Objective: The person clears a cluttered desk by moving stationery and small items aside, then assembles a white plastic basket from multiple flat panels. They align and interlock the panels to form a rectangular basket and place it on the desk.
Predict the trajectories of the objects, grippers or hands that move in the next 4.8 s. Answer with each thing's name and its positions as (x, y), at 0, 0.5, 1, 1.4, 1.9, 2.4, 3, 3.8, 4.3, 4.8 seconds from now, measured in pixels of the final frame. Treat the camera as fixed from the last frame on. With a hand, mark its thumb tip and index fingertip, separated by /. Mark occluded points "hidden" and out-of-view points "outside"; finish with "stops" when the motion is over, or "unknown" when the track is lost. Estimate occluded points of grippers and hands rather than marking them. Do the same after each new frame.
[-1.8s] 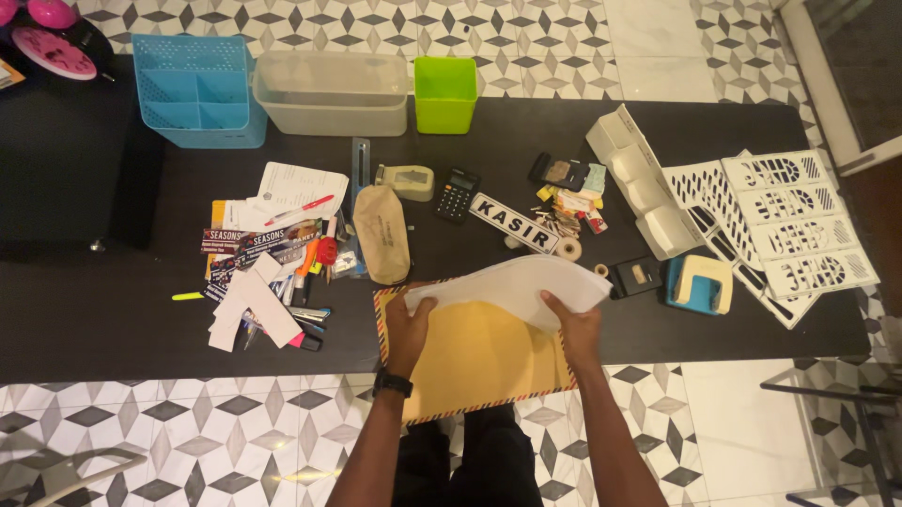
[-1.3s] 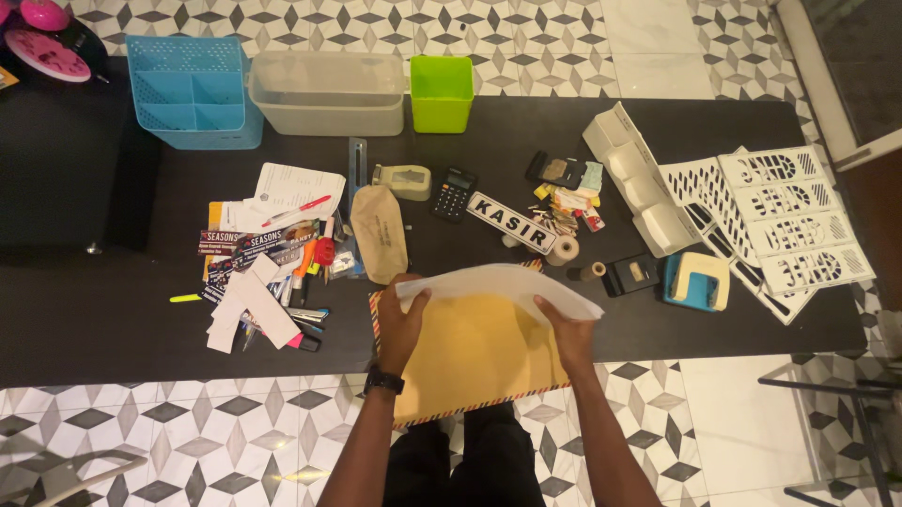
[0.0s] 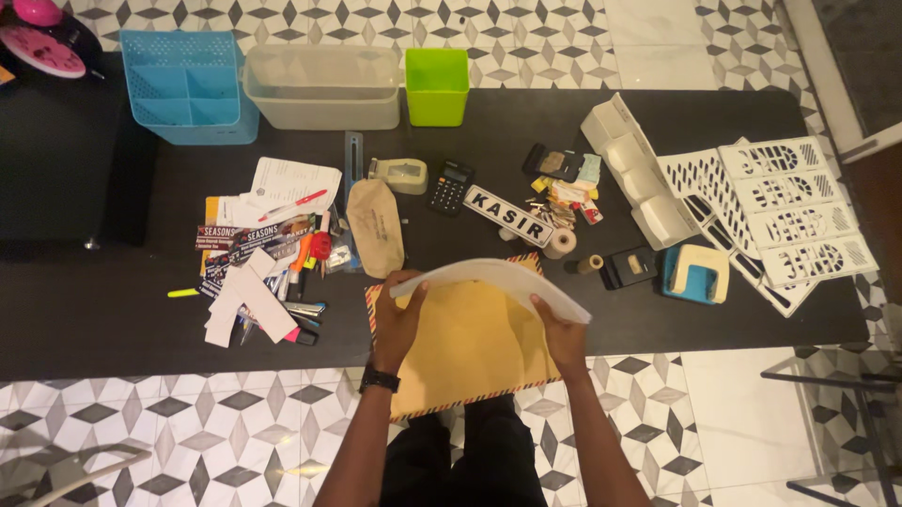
stack of white paper: (492, 277) (496, 280) (500, 325) (501, 386) (624, 348) (682, 367) (556, 264) (266, 363) (78, 399) (27, 331)
brown envelope with striped border: (464, 341) (464, 341) (464, 341) (464, 341) (477, 334) (468, 339) (343, 370) outside outside outside
left hand: (425, 284)/(420, 281) (420, 291)/(416, 284) (423, 318)/(412, 291) (435, 370)/(426, 340) (473, 303)/(467, 280) (454, 300)/(452, 276) (341, 341)/(330, 316) outside outside outside
right hand: (535, 300)/(535, 294) (532, 301)/(535, 295) (553, 353)/(557, 338) (558, 398)/(558, 388) (671, 394)/(678, 386) (706, 427)/(707, 416) (594, 315)/(591, 293) (328, 365)/(324, 343) (153, 411)/(161, 383) (83, 364)/(111, 329)

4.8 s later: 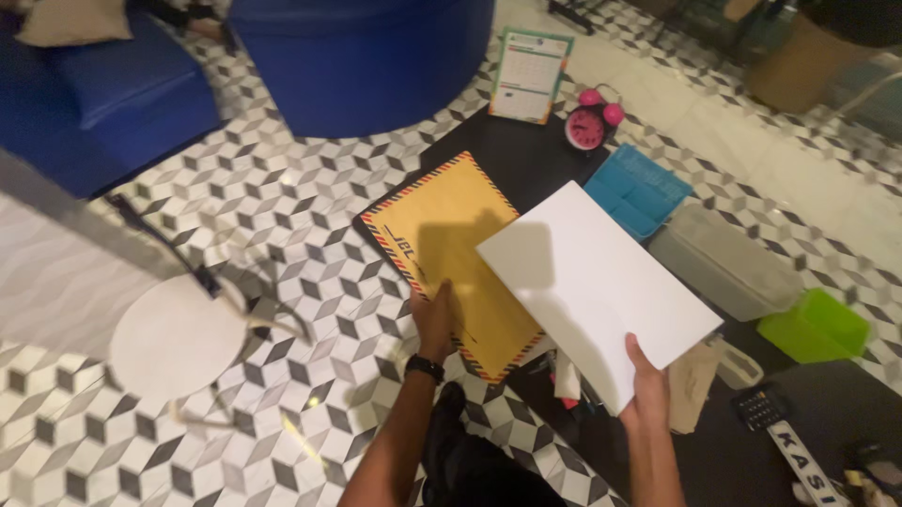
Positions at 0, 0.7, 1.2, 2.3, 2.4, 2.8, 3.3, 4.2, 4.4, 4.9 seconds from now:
stack of white paper: (598, 292) (576, 226) (560, 215) (500, 179) (499, 178) (501, 185) (495, 175) (494, 183) (494, 182) (502, 187)
brown envelope with striped border: (454, 263) (438, 168) (448, 160) (456, 177) (456, 177) (456, 177) (456, 177) (463, 199) (462, 202) (469, 215)
left hand: (445, 283)/(432, 272) (436, 187)/(421, 180) (431, 197)/(434, 202) (438, 195)/(441, 205) (437, 192)/(441, 202) (447, 170)/(451, 177) (472, 155)/(475, 142) (428, 155)/(428, 140) (431, 154)/(431, 139) (448, 167)/(453, 161)
right hand: (631, 341)/(631, 328) (586, 241)/(598, 239) (571, 220)/(585, 225) (522, 178)/(524, 186) (520, 176)/(523, 183) (520, 183)/(527, 189) (534, 186)/(537, 197) (517, 246)/(533, 237) (516, 246)/(534, 237) (514, 270)/(519, 271)

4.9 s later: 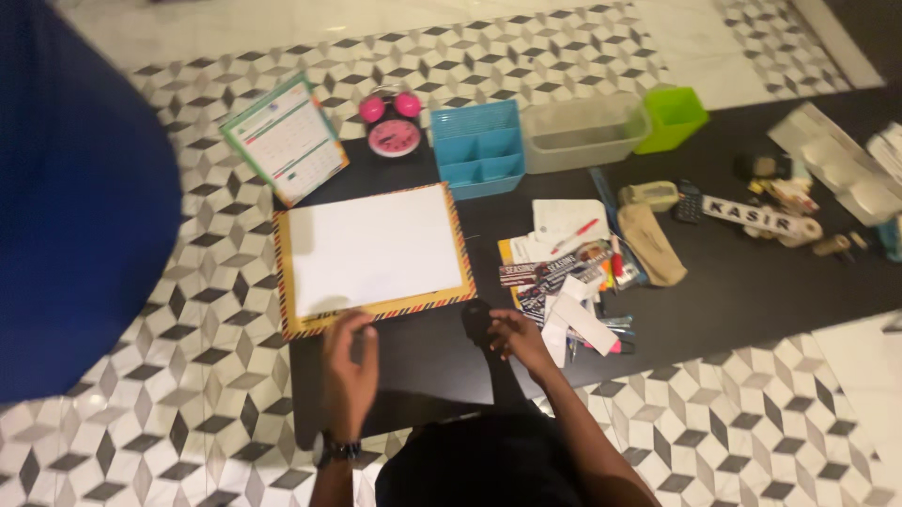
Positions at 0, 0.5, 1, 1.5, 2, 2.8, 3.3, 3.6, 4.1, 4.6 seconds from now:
beige pencil case: (651, 245) (651, 245) (651, 245) (651, 245) (651, 245) (651, 245) (649, 245) (647, 250) (617, 250) (617, 250)
cream tape dispenser: (650, 196) (650, 196) (650, 196) (650, 196) (650, 196) (650, 196) (650, 196) (650, 196) (641, 206) (648, 217)
white paper strips: (575, 318) (575, 318) (575, 318) (575, 318) (575, 318) (545, 318) (535, 320) (525, 318) (531, 305) (530, 305)
left hand: (371, 332)/(368, 320) (505, 375)/(509, 365) (628, 393)/(628, 382) (741, 429)/(740, 416) (692, 387)/(667, 334) (634, 334)/(636, 306) (610, 328)/(608, 295) (598, 327)/(594, 291) (626, 318)/(597, 279) (621, 307)/(598, 273)
right hand: (495, 323)/(491, 314) (581, 381)/(573, 375) (699, 412)/(683, 400) (803, 464)/(781, 449) (784, 441)/(764, 430) (667, 315)/(658, 311) (680, 256)/(678, 235) (680, 255)/(679, 237) (676, 208)/(681, 173) (677, 218)/(690, 201)

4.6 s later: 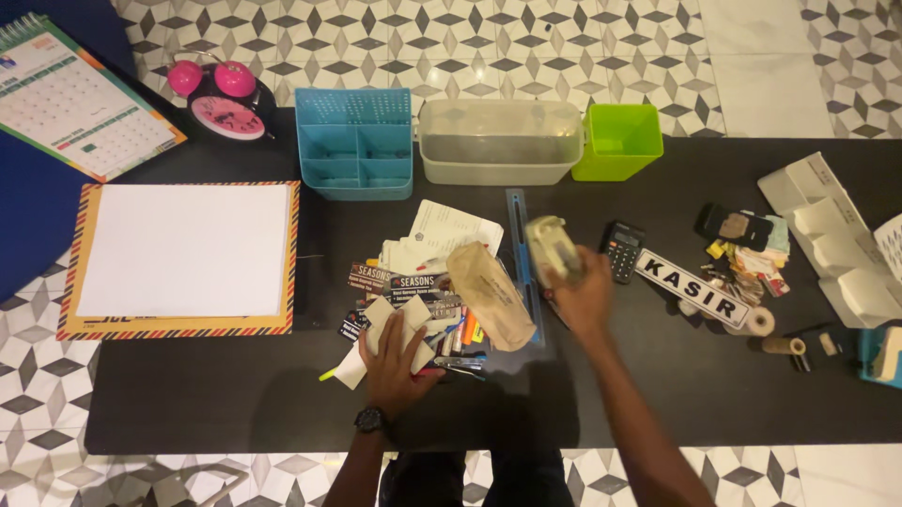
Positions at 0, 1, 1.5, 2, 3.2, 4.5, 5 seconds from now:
cream tape dispenser: (554, 252) (429, 291) stops
black calculator: (622, 252) (622, 252) (622, 252) (622, 252) (618, 230) (569, 352) (486, 384)
gray and black calculator: (734, 227) (734, 227) (734, 227) (734, 227) (734, 227) (722, 227) (553, 361)
left hand: (445, 373)/(421, 327) (440, 340)/(413, 308) (471, 330)/(457, 309) (497, 337)/(494, 316) (666, 251)/(650, 219) (615, 338)/(570, 334) (482, 393)/(466, 389)
right hand: (550, 272)/(575, 252) (591, 291)/(590, 280) (511, 307)/(512, 293) (630, 307)/(631, 298) (652, 366)/(649, 349) (741, 219)/(733, 220) (562, 357)/(556, 351)

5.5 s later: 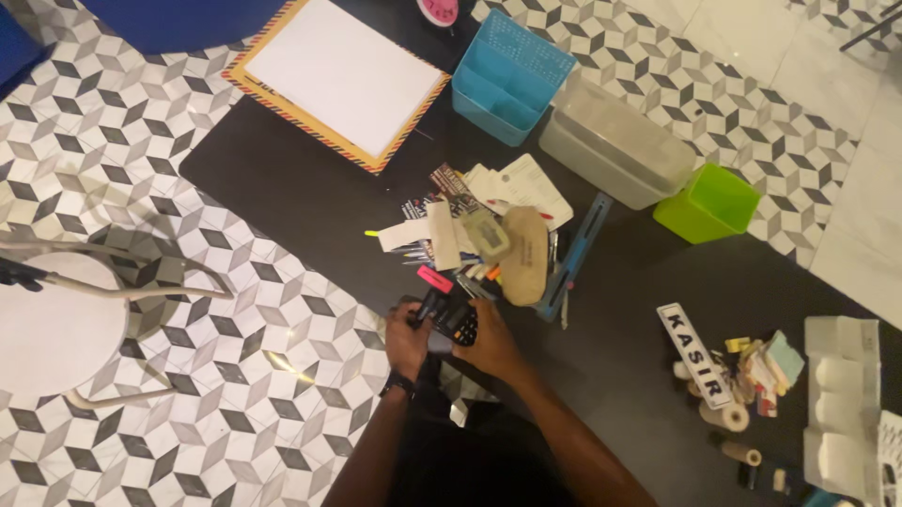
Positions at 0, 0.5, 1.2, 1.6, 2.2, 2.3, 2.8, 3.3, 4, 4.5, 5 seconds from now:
black calculator: (772, 479) (772, 479) (772, 479) (772, 479) (789, 471) (775, 468) (807, 488) (800, 456) (564, 384) (485, 341) (466, 309)
left hand: (428, 319)/(421, 309) (424, 301)/(417, 296) (540, 347)/(545, 337) (662, 401)/(663, 394) (814, 471)/(811, 463) (818, 474)/(815, 465) (852, 482)/(849, 473) outside (613, 436)/(595, 370) (478, 373)/(489, 324) (443, 324)/(460, 281)
right hand: (453, 346)/(470, 300) (435, 328)/(451, 281) (588, 398)/(611, 382) (709, 448)/(723, 439) (821, 499)/(825, 499) (799, 484)/(813, 493) (865, 497)/outside (900, 499)/outside (609, 432)/(614, 371) (503, 397)/(518, 318) (499, 362)/(516, 322)

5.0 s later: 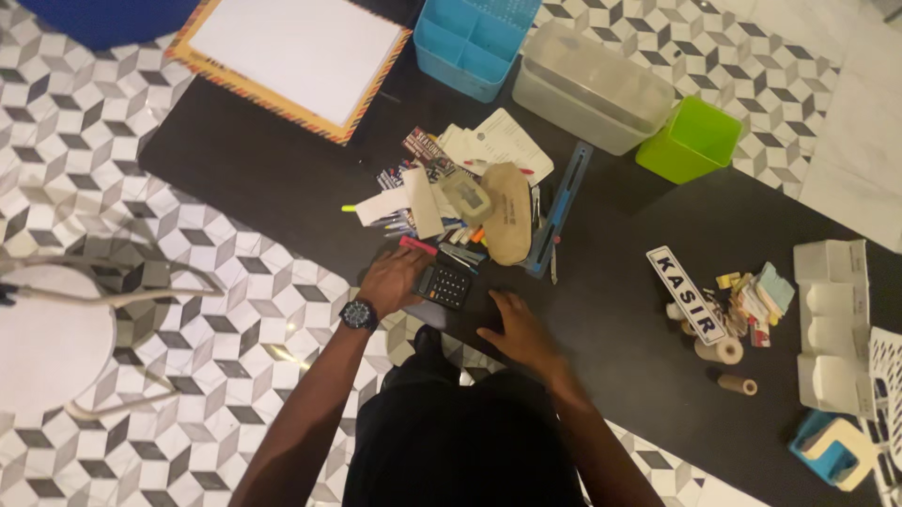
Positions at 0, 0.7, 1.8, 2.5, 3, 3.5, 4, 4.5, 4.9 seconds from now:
white KASIR sign: (686, 294) (686, 294) (702, 292) (671, 285) (536, 304) (505, 317) (504, 313) (552, 303) (571, 305)
white tape roll: (727, 351) (727, 351) (727, 351) (753, 348) (636, 319) (539, 288) (516, 289) (528, 283) (528, 283)
small brown cardboard roll: (737, 384) (737, 384) hidden hidden hidden (557, 300) (538, 288) (550, 284) (550, 284)
left hand: (418, 301)/(429, 256) (512, 301)/(506, 256) (723, 291)/(743, 281) (700, 302)/(685, 267) (553, 313)/(543, 286) (542, 314)/(524, 282) (531, 303)/(521, 287) (591, 315)/(587, 296) (678, 333)/(684, 319)
right hand: (479, 332)/(492, 289) (501, 322)/(509, 302) (755, 374)/(785, 352) (750, 349)/(782, 334) (641, 333)/(652, 303) (547, 309)/(549, 269) (541, 305)/(552, 269) (606, 333)/(603, 319) (678, 344)/(674, 336)

